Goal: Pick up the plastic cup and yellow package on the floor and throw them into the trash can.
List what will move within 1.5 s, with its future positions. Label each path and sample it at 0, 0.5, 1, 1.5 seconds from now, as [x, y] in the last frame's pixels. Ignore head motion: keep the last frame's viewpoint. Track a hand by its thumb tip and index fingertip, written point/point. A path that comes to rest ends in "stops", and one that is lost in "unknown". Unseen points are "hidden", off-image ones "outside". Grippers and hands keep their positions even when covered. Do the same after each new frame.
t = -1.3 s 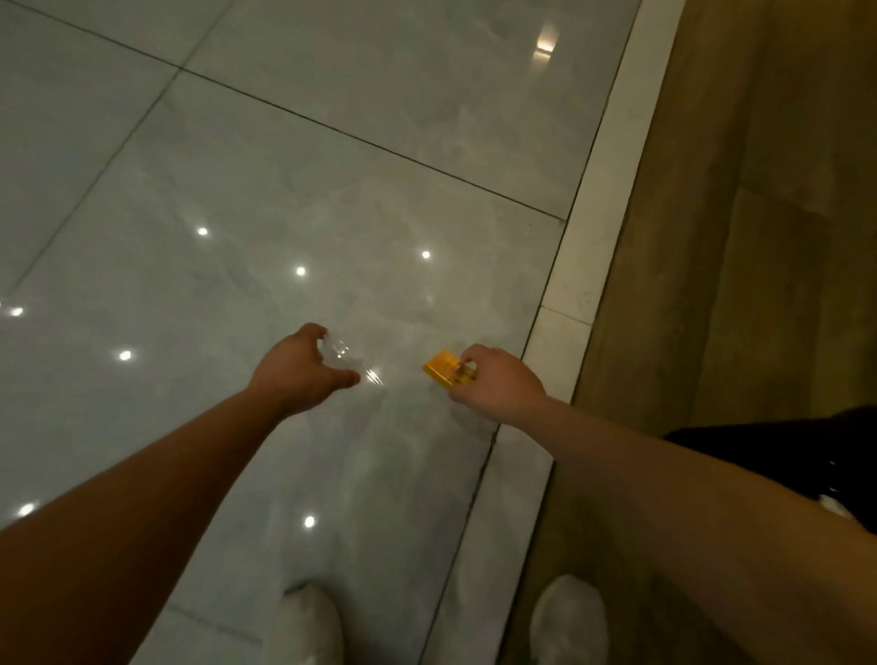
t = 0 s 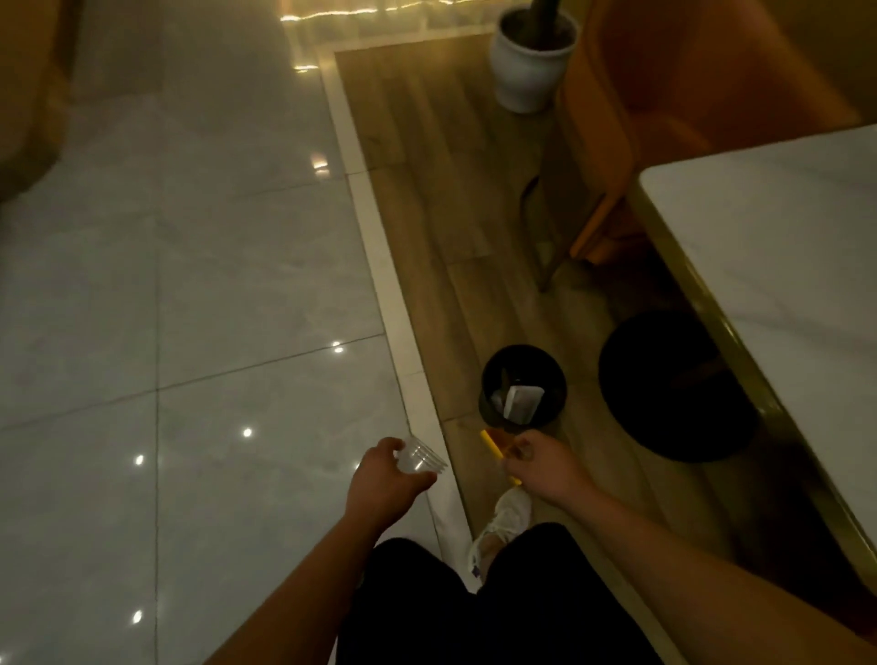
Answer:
clear plastic cup: [418, 459] [504, 400] [525, 361] [546, 365]
yellow package: [499, 450] [575, 409] [569, 367] hidden
left hand: [438, 472]/[403, 440] [531, 406]/[493, 386] [539, 370]/[513, 360] [524, 367]/[511, 357]
right hand: [500, 462]/[511, 457] [578, 413]/[589, 419] [567, 369]/[578, 381] [562, 382]/[568, 384]

